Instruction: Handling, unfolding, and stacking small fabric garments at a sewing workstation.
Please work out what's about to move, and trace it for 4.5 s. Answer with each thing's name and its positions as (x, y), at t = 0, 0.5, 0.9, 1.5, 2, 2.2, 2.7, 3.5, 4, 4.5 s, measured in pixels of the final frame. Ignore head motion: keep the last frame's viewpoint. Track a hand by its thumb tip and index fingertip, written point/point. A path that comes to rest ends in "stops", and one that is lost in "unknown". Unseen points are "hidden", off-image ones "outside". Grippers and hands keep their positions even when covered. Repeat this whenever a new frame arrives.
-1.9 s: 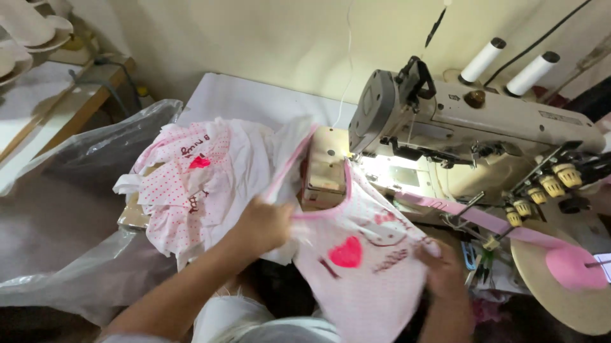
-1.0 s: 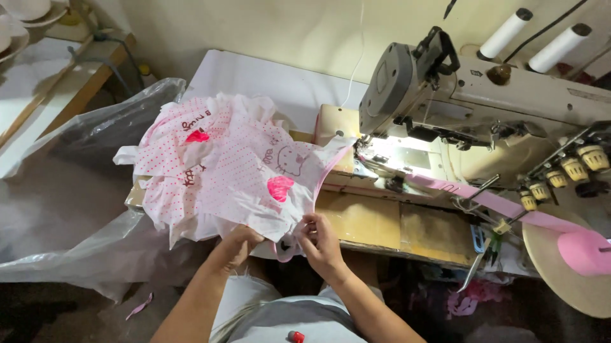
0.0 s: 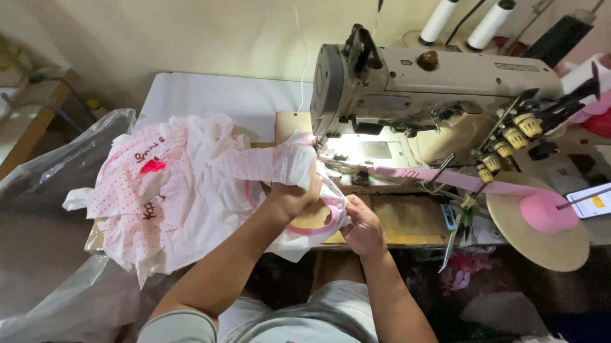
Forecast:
white pink-dotted top with heart print: (291, 186) (302, 185) (304, 190) (305, 182) (304, 180) (304, 178) (285, 146) (273, 123) (272, 117) (272, 117)
white pink-dotted top with heart print: hidden hidden hidden hidden hidden hidden hidden (199, 179) (201, 295) (196, 251)
left hand: (308, 175)/(312, 175) (318, 194)/(312, 161) (292, 194)/(303, 156) (296, 134)/(302, 121) (280, 237)/(291, 227) (273, 214)/(287, 208) (285, 121)/(288, 116) (220, 194)/(218, 189) (179, 316)/(197, 292) (166, 183)/(169, 163)
right hand: (345, 202)/(343, 203) (344, 204)/(315, 219) (329, 207)/(324, 202) (323, 203)/(322, 207) (333, 228)/(334, 212) (333, 221)/(333, 208) (326, 176)/(320, 167) (235, 173)/(239, 152) (233, 287)/(225, 260) (264, 280)/(247, 259)

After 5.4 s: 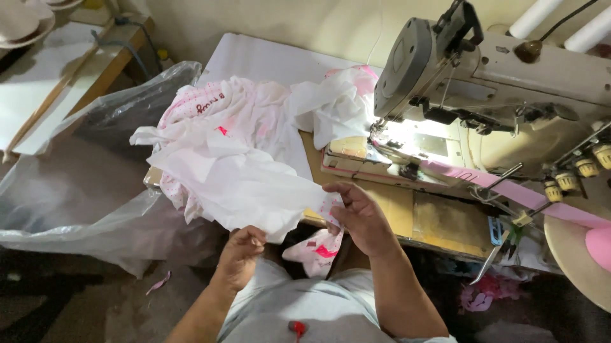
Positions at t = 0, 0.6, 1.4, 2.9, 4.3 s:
white pink-dotted top with heart print: (248, 189) (328, 169) (342, 163) (352, 156) (340, 85)
left hand: (262, 249)/(258, 242) (344, 160)/(364, 154) (321, 180)/(323, 175) (320, 213)/(329, 213) (346, 94)/(346, 84)
right hand: (332, 211)/(325, 191) (365, 202)/(362, 207) (372, 203)/(372, 211) (369, 182)/(365, 187) (368, 172)/(374, 157)

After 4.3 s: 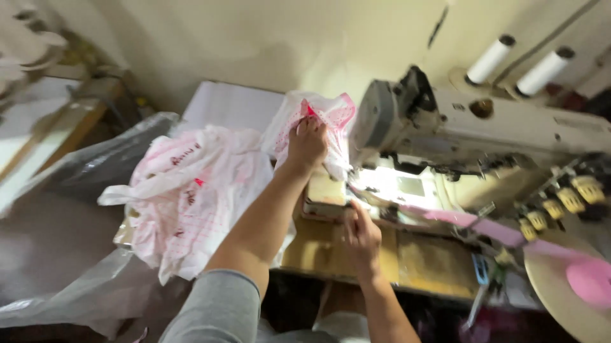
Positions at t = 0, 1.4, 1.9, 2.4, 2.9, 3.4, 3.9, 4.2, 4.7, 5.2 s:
white pink-dotted top with heart print: (315, 133) (297, 131) (297, 131) (302, 133) (291, 187) (315, 242) (340, 240) (291, 257) (273, 206) (305, 225)
left hand: (323, 138)/(323, 129) (216, 205)/(190, 177) (220, 203)/(226, 196) (279, 180)/(288, 171) (299, 270)/(313, 267) (326, 215)/(341, 181) (250, 247)/(252, 239) (289, 272)/(292, 271) (255, 213)/(255, 212) (332, 204)/(341, 193)
right hand: (348, 219)/(352, 203) (326, 245)/(321, 241) (326, 245)/(320, 242) (328, 245)/(321, 243) (348, 234)/(333, 222) (356, 267)/(344, 258) (419, 241)/(410, 243) (307, 238)/(320, 233) (284, 255)/(290, 240) (342, 251)/(337, 245)

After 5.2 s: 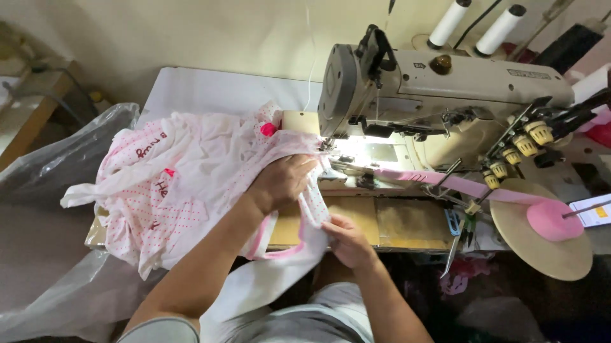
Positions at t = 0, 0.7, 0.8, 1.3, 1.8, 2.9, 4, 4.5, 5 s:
white pink-dotted top with heart print: (282, 200) (304, 189) (308, 194) (306, 186) (306, 186) (289, 154) hidden (262, 106) (262, 106)
left hand: (307, 178)/(315, 166) (322, 202)/(322, 175) (324, 197)/(322, 169) (308, 145)/(306, 129) (292, 231)/(296, 222) (264, 142)/(270, 125) unknown
right hand: (322, 223)/(317, 218) (340, 221)/(335, 219) (337, 228)/(331, 226) (324, 212)/(323, 217) (327, 211)/(332, 201) (327, 216)/(323, 209) (329, 222)/(329, 213) (335, 214)/(329, 210) (332, 215)/(324, 213)

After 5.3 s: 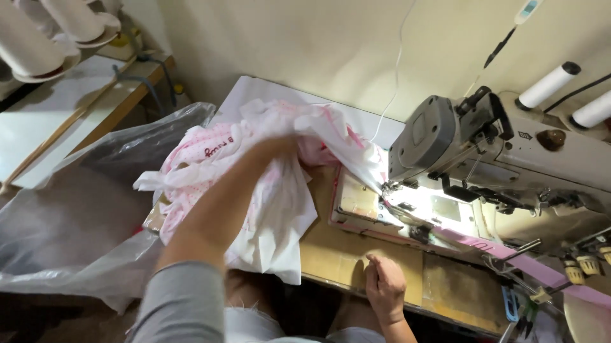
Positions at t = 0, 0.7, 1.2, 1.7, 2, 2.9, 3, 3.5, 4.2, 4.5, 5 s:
white pink-dotted top with heart print: (325, 133) (350, 146) stops
white pink-dotted top with heart print: hidden (281, 208) (291, 287) (299, 338) (318, 326) (319, 248) (322, 249) (332, 237) (370, 228) (356, 229) (353, 226)
left hand: (303, 149)/(300, 151) (283, 190)/(283, 184) outside outside/(249, 322) (257, 292)/(257, 268) (359, 209)/(368, 205) (366, 218)/(373, 207) (373, 227)/(377, 211) (376, 195)/(386, 185) (320, 265)/(328, 268) (319, 264)/(330, 265)
right hand: (374, 262)/(367, 259) (378, 265)/(369, 262) (333, 273)/(343, 244) (368, 324)/(346, 313) outside/(346, 324) (377, 261)/(375, 263) (381, 263)/(377, 265) (385, 265)/(379, 270) (383, 234)/(381, 237) (385, 272)/(381, 262) (384, 232)/(380, 237)

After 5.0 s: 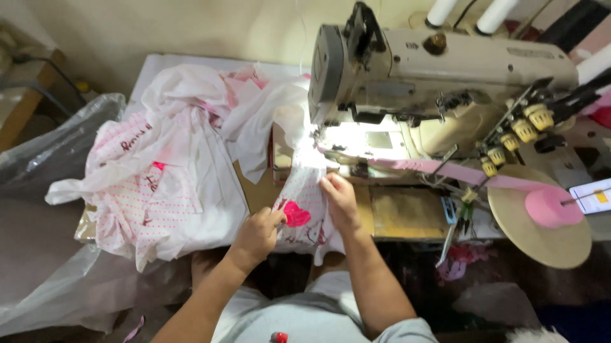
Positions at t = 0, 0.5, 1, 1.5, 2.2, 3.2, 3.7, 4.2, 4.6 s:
white pink-dotted top with heart print: (294, 181) (288, 160) (289, 143) (286, 127) (262, 153) (208, 206) (225, 185) (251, 186) (286, 198)
left hand: (272, 225)/(283, 223) (278, 197)/(284, 188) (273, 144)/(276, 138) (301, 139)/(307, 130) (274, 219)/(284, 203) (262, 239)/(273, 235) (194, 205)/(213, 198) (294, 159)/(300, 154) (307, 171)/(302, 157)
right hand: (323, 179)/(320, 184) (323, 187)/(320, 190) (319, 185)/(316, 187) (322, 181)/(326, 165) (316, 200)/(304, 190) (258, 179)/(252, 167) (284, 205)/(276, 198) (283, 208)/(279, 202) (336, 209)/(332, 211)

